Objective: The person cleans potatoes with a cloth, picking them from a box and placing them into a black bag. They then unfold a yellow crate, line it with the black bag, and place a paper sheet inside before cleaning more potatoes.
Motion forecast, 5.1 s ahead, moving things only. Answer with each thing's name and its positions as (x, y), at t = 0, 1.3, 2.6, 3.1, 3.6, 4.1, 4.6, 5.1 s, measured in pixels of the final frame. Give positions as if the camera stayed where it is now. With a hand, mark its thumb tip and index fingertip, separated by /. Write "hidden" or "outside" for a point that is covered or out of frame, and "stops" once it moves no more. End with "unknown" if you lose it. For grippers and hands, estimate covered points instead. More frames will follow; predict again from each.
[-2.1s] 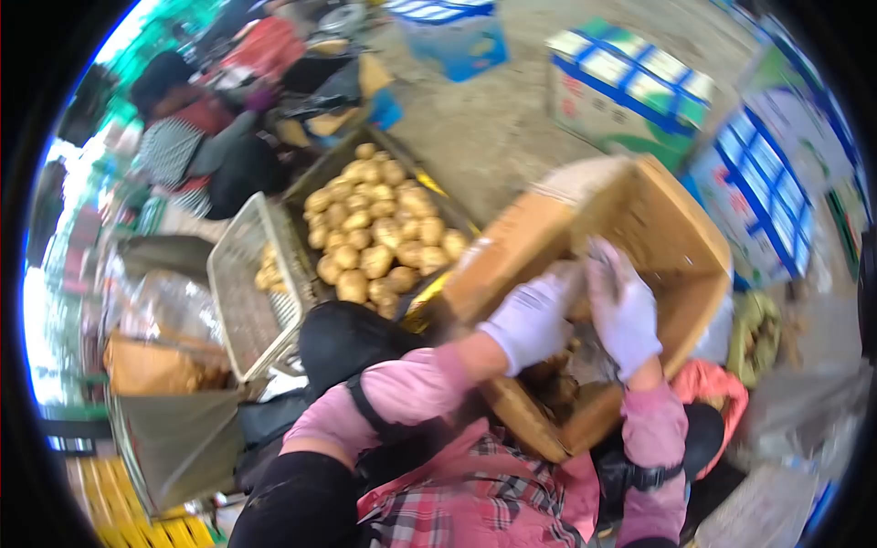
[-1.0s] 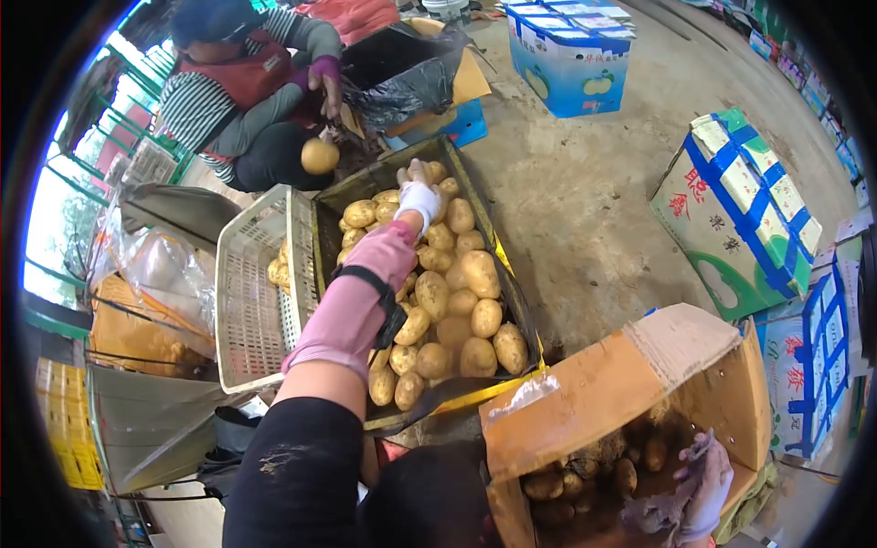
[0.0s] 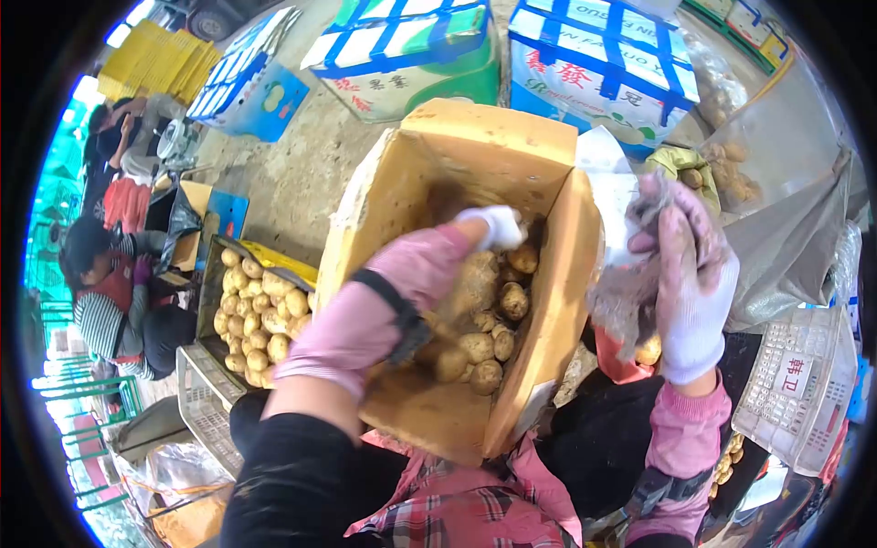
gray cleaning cloth: (641, 267) (419, 325) (287, 327) (252, 330) (288, 361) (362, 387) (401, 337) (332, 376)
large oblong potato: hidden (304, 366) hidden hidden (362, 381) (328, 413) (353, 393) (343, 391)
left hand: (523, 238)/(512, 228) (240, 355)/(298, 328) (269, 342)/(275, 309) (244, 353)/(240, 318) (270, 378)/(269, 345) (289, 399)/(308, 367) (302, 354)/(337, 337) (338, 377)/(358, 335)
right hand: (664, 209)/(657, 182) (377, 253)/(378, 234) (275, 204)/(272, 212) (498, 298)/(506, 283) (401, 438)/(378, 338) (379, 458)/(357, 368) (401, 342)/(400, 312) (353, 413)/(345, 387)

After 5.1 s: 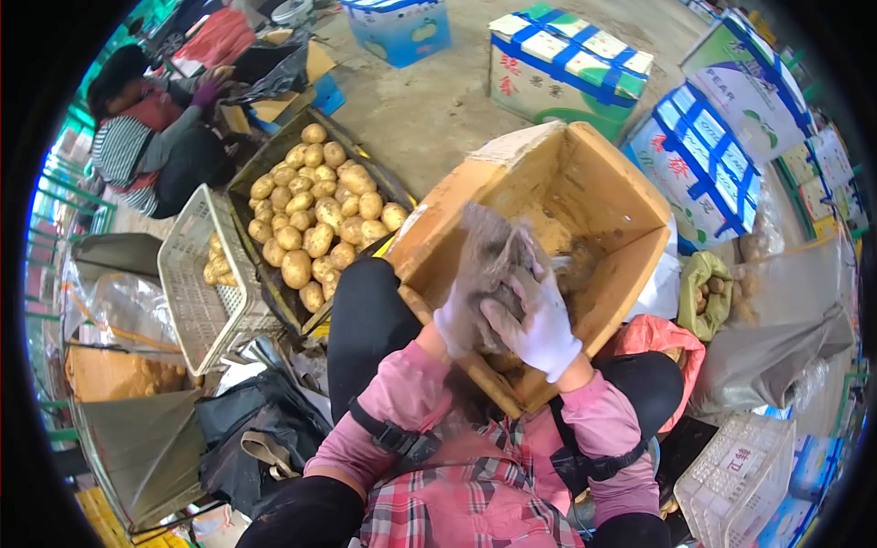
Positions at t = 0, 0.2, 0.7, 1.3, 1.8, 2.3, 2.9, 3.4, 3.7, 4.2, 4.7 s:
gray cleaning cloth: (491, 260) (523, 225) (548, 262) (545, 238) (555, 276) (552, 247) (528, 261) (550, 246) (572, 269) (516, 337) (508, 329)
large oblong potato: (482, 281) (516, 271) (490, 273) (505, 283) (515, 322) (521, 300) (468, 218) (534, 322) (437, 292) (316, 268) hidden
left hand: (503, 263)/(523, 242) (512, 247)/(526, 233) (456, 240)/(505, 233) (496, 259)/(526, 251) (516, 297)/(529, 294) (509, 263)/(545, 268) (452, 208)/(491, 188) (533, 287)/(540, 266) (428, 277)/(451, 244) (305, 243)/(298, 234) (334, 161)/(308, 154)
right hand: (488, 303)/(497, 276) (530, 242)/(530, 229) (549, 296)/(556, 271) (525, 293)/(532, 257) (538, 259)/(539, 252) (566, 244)/(560, 237) (534, 302)/(541, 290) (545, 256)/(550, 244) (567, 259)/(563, 255) (506, 350)/(513, 344) (496, 335)/(502, 321)

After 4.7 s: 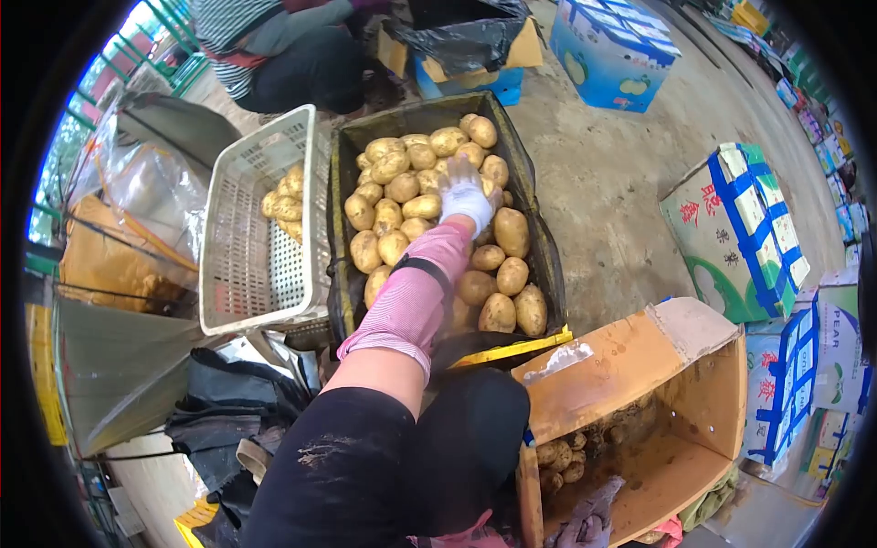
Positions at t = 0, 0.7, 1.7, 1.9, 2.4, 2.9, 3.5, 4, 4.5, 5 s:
gray cleaning cloth: (589, 518) (735, 492) (738, 543) outside outside outside outside outside (722, 535) (718, 517)
small round potato: hidden hidden (617, 434) (645, 458) (733, 536) hidden hidden hidden hidden hidden
pair of small potatoes: hidden hidden hidden hidden hidden hidden hidden hidden (612, 455) (673, 495)
left hand: (498, 191)/(470, 159) (671, 278)/(674, 248) (599, 446)/(608, 439) (643, 460)/(641, 456) (739, 537)/(733, 536) (751, 472)/(745, 469) (581, 446)/(575, 433) (578, 464)/(573, 452) (611, 464)/(617, 448) (690, 489)/(684, 468)
right hand: (576, 517)/(588, 507) (741, 498)/(743, 478) outside outside unknown

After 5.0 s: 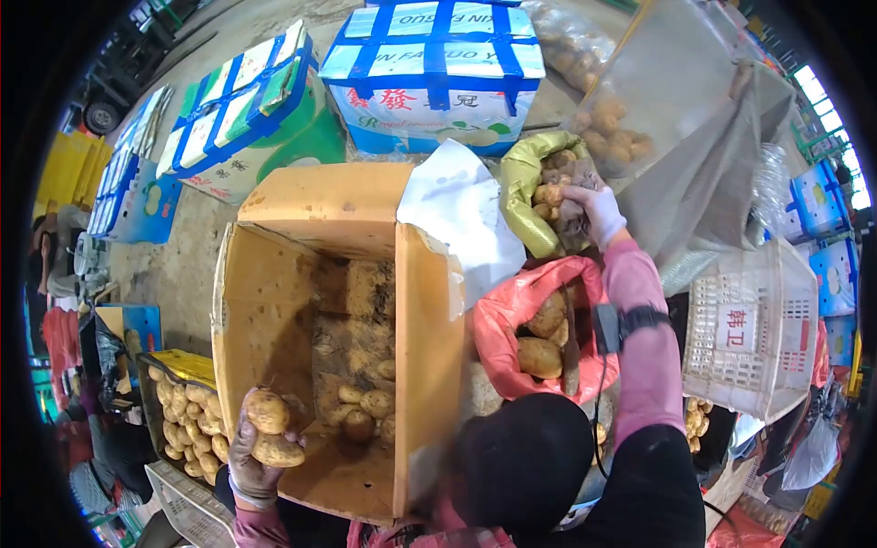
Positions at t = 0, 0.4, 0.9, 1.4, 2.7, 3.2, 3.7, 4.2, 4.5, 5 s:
gray cleaning cloth: (575, 192) (652, 429) outside outside (304, 543) (335, 540) outside outside outside outside
pair of small potatoes: (271, 427) (302, 493) outside outside (298, 546) outside hidden hidden hidden hidden
left hand: (245, 424)/(263, 394) (288, 509)/(279, 456) outside outside (252, 530)/(279, 528) outside (300, 543)/(283, 508) outside/(283, 518) outside/(269, 538) outside/(293, 539)
right hand: (564, 192)/(563, 177) (646, 445)/(651, 411) outside outside outside/(306, 543) (319, 542)/(311, 514) outside outside outside outside

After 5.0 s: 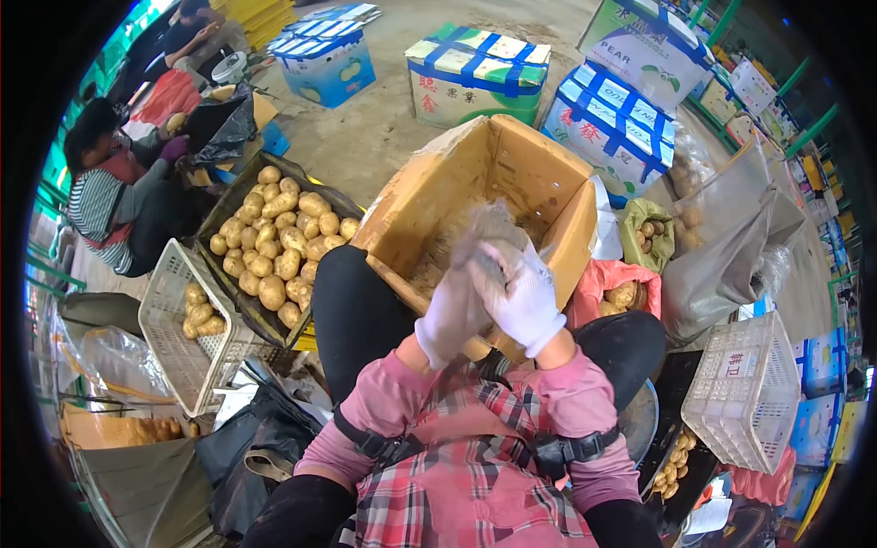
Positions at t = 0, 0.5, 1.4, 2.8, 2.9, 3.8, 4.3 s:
gray cleaning cloth: (491, 240) (519, 256) (701, 254) (636, 193) (637, 189) (612, 182) (529, 218)
handful of small potatoes: hidden hidden hidden (495, 302) (498, 301) (529, 197) (455, 226)
left hand: (491, 271)/(503, 245) (474, 263)/(501, 253) (476, 200)/(479, 196) (492, 297)/(497, 302) (499, 296)/(500, 302) (523, 171)/(537, 191) (426, 199)/(468, 214)
right hand: (478, 271)/(484, 247) (496, 283)/(518, 240) (718, 252)/(709, 232) (640, 200)/(638, 185) (641, 195)/(638, 181) (609, 180)/(613, 170) (533, 203)/(534, 192)

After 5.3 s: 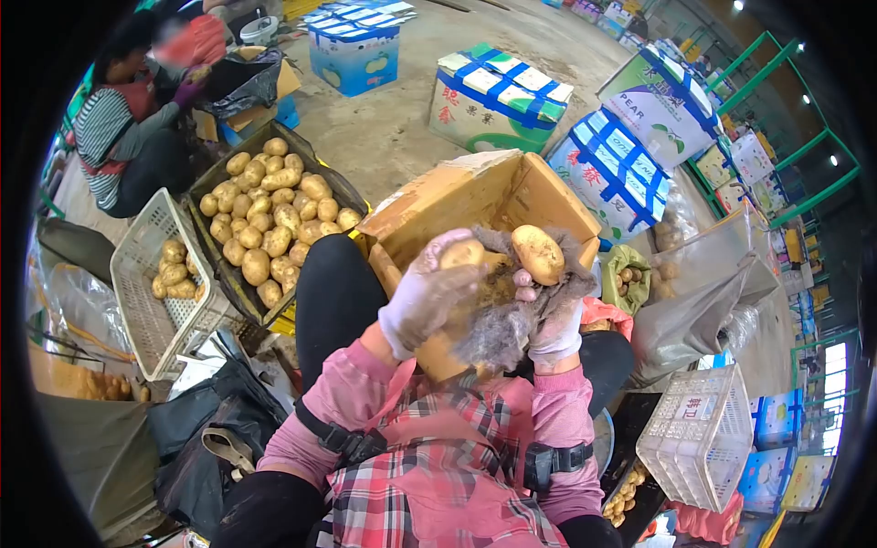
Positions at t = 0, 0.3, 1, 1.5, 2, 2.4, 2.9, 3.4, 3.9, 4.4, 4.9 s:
gray cleaning cloth: (514, 308) (525, 323) (621, 391) (656, 497) (624, 237) (606, 221) (587, 222) (554, 196) (444, 235) (431, 299) (384, 275)
handful of small potatoes: (504, 255) (505, 265) (617, 379) hidden hidden hidden hidden hidden hidden hidden hidden
medium oval potato: hidden hidden hidden hidden hidden hidden hidden (498, 229) (433, 259) (393, 287) (364, 301)
left hand: (467, 253)/(475, 239) (438, 234)/(485, 246) (619, 327)/(623, 314) (423, 220)/(436, 204) (478, 286)/(467, 281) (466, 326)/(457, 321) (479, 321)/(472, 317) (488, 227)/(499, 222) (428, 258)/(421, 245) (354, 273)/(351, 257) (338, 277)/(366, 268)
right hand: (575, 253)/(542, 237) (574, 267)/(539, 257) (640, 387)/(626, 365) (668, 499)/(663, 490) (634, 231)/(631, 216) (616, 215)/(612, 206) (600, 213)/(599, 207) (563, 189)/(559, 174) (435, 269)/(436, 258) (421, 273)/(411, 251) (368, 247)/(370, 248)

